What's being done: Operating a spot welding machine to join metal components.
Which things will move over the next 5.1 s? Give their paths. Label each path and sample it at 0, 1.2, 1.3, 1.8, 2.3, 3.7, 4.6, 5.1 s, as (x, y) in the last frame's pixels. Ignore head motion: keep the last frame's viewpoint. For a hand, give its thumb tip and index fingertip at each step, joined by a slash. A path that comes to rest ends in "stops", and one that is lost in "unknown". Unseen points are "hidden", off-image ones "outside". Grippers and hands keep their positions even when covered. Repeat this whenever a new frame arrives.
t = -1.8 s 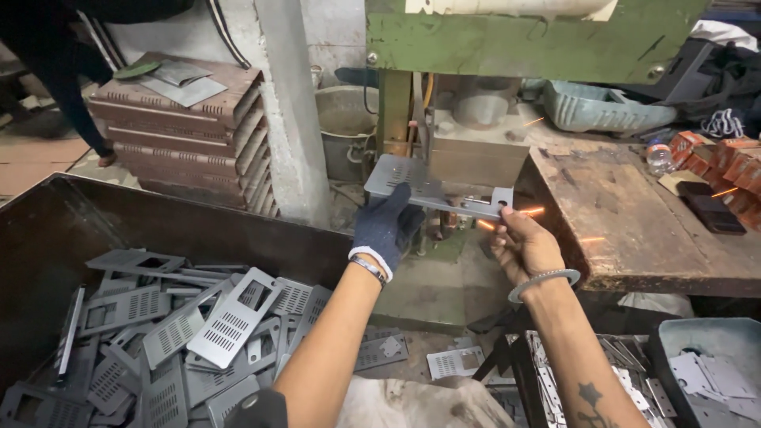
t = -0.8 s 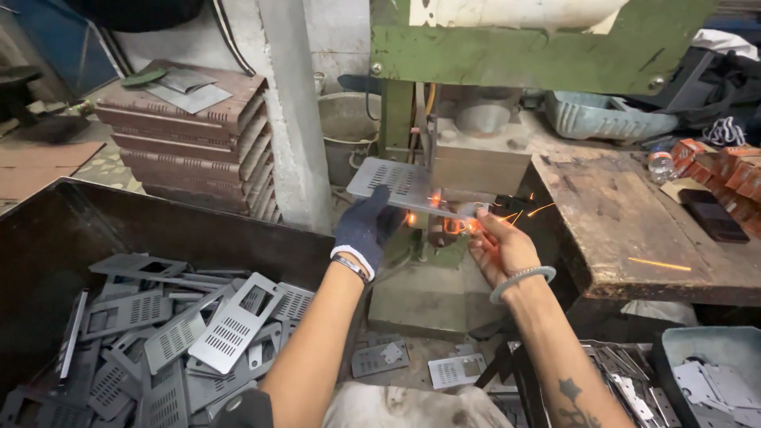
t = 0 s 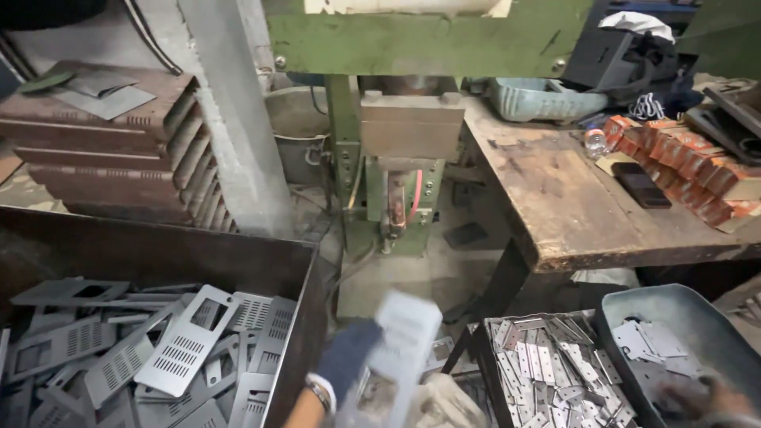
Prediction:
grey slotted metal panel: (392, 363) (431, 373) (431, 359) (413, 318) (399, 315) (417, 290) (393, 283) (395, 273)
small square metal plate: hidden (673, 345) (664, 334) hidden hidden (415, 322) (417, 342) (399, 300)
left hand: (373, 337)/(380, 333) (379, 399)/(390, 408) (382, 397)/(394, 384) (377, 355)/(387, 335) (365, 348)/(376, 333) (377, 330)/(389, 311) (362, 323)/(373, 305) (363, 321)/(373, 302)
right hand: (689, 369)/(704, 373) (693, 341)/(700, 348) (696, 329)/(698, 335) unknown

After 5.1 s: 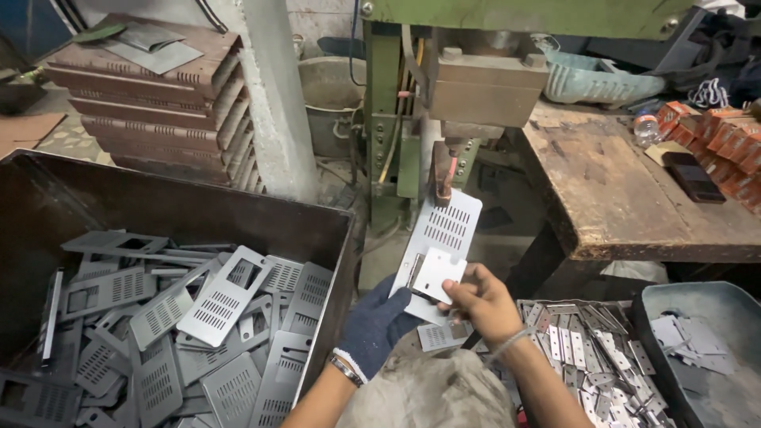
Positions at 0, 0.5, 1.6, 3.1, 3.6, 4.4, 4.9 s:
grey slotted metal panel: (438, 247) (441, 255) (441, 264) (439, 262) (470, 252) (463, 174) (465, 171)
small square metal plate: (439, 275) (432, 287) (434, 288) (432, 286) (460, 277) (466, 190) (467, 188)
left hand: (403, 292)/(412, 275) (405, 295)/(413, 279) (400, 291)/(411, 284) (400, 289)/(409, 283) (427, 280)/(436, 270) (442, 193)/(446, 190) (441, 194)/(446, 188)
right hand: (446, 288)/(450, 278) (437, 291)/(442, 291) (458, 275)/(466, 265) (456, 274)/(464, 263) (490, 268)/(496, 254) (489, 170)/(491, 168) (490, 169)/(489, 166)

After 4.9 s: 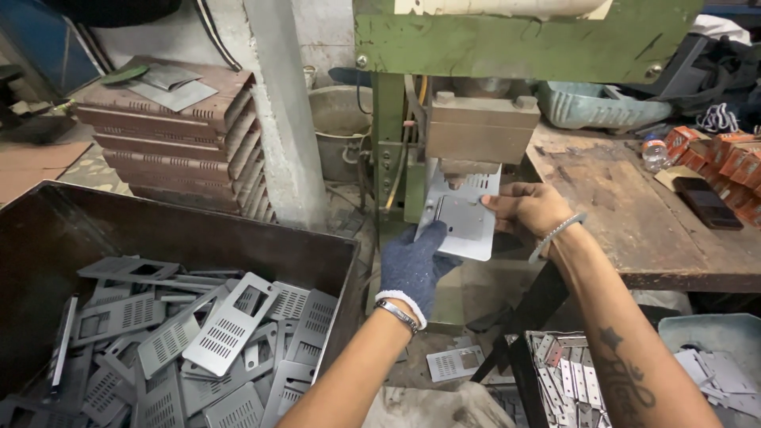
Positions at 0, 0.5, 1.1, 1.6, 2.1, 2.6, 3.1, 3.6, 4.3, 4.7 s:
grey slotted metal panel: (461, 202) (461, 200) (460, 209) (458, 203) (463, 204) (458, 212) (461, 198) (461, 204) (489, 195) (525, 249)
small square metal plate: (464, 219) (464, 218) (465, 219) (460, 219) (465, 216) (463, 215) (464, 209) (465, 209) (478, 215) (497, 277)
left hand: (437, 227)/(443, 220) (440, 225)/(443, 218) (438, 230)/(438, 220) (432, 238)/(431, 220) (437, 237)/(434, 215) (434, 226)/(438, 217) (431, 229)/(430, 209) (434, 219)/(433, 203) (436, 234)/(437, 212) (452, 280)/(455, 252)
right hand: (487, 200)/(486, 196) (488, 197)/(489, 197) (490, 198)/(491, 194) (484, 200)/(480, 198) (492, 197)/(490, 192) (494, 194)/(490, 191) (490, 188)/(488, 181) (502, 188)/(491, 177) (517, 191)/(514, 187) (531, 272)/(539, 252)

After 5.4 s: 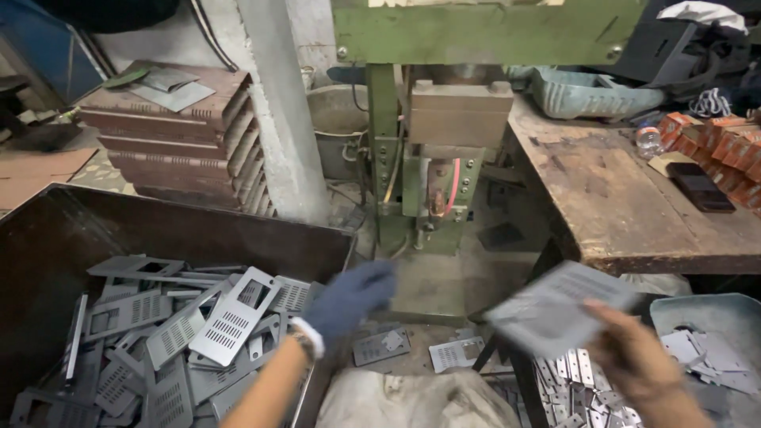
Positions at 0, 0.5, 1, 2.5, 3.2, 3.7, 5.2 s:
flat metal hand file: hidden hidden hidden (445, 213) (436, 209) (450, 239) (449, 235)
left hand: (389, 284)/(392, 266) (307, 300)/(316, 297) (329, 279)/(331, 267) (421, 159)/(428, 164) (413, 177)/(418, 160) (422, 203)/(444, 180) (425, 188)/(436, 178)

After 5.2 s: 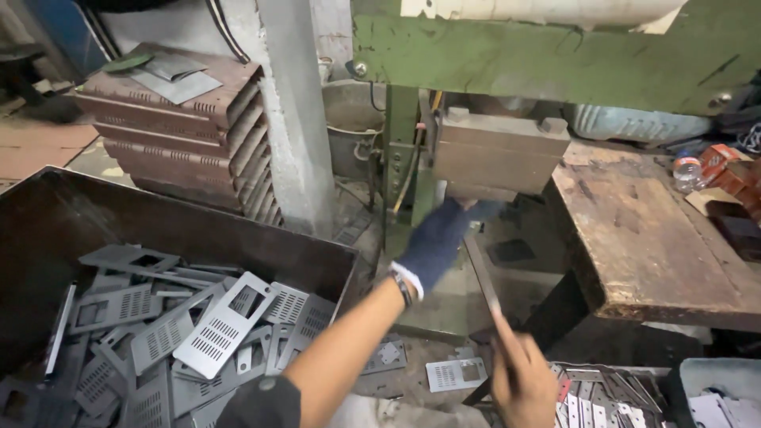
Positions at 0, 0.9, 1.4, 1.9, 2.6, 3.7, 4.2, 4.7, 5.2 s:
flat metal hand file: (480, 269) (468, 213) (471, 227) (462, 221) (476, 247) (462, 217) (502, 251) (467, 223) (462, 214)
left hand: (458, 213)/(472, 202) (431, 161)/(439, 148) (436, 192)/(440, 186) (430, 177)/(433, 170) (446, 188)/(448, 184) (433, 175)/(436, 179) (447, 206)/(455, 206) (425, 188)/(432, 195) (432, 176)/(442, 180)
right hand: (496, 344)/(496, 308) (515, 268)/(512, 243) (517, 264)/(521, 250) (497, 270)/(500, 258) (510, 321)/(508, 291) (497, 257)/(492, 251) (573, 320)/(561, 288) (503, 257)/(498, 241) (504, 271)/(486, 244)

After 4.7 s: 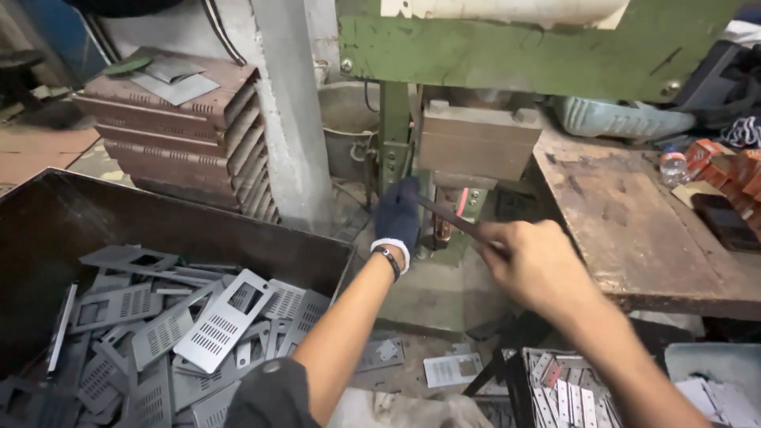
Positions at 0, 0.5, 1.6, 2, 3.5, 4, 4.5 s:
flat metal hand file: (453, 220) (448, 210) (445, 219) (479, 231) (456, 230) (461, 234) (469, 251)
left hand: (412, 186)/(419, 193) (418, 174)/(429, 178) (418, 202)/(423, 212) (430, 205)/(440, 211) (417, 203)/(421, 206) (412, 212)/(417, 204) (419, 211)/(425, 199)
right hand: (486, 251)/(482, 236) (488, 265)/(470, 240) (492, 250)/(486, 236) (525, 254)/(517, 243) (489, 256)/(486, 245) (539, 291)/(507, 248) (516, 313)/(496, 275)

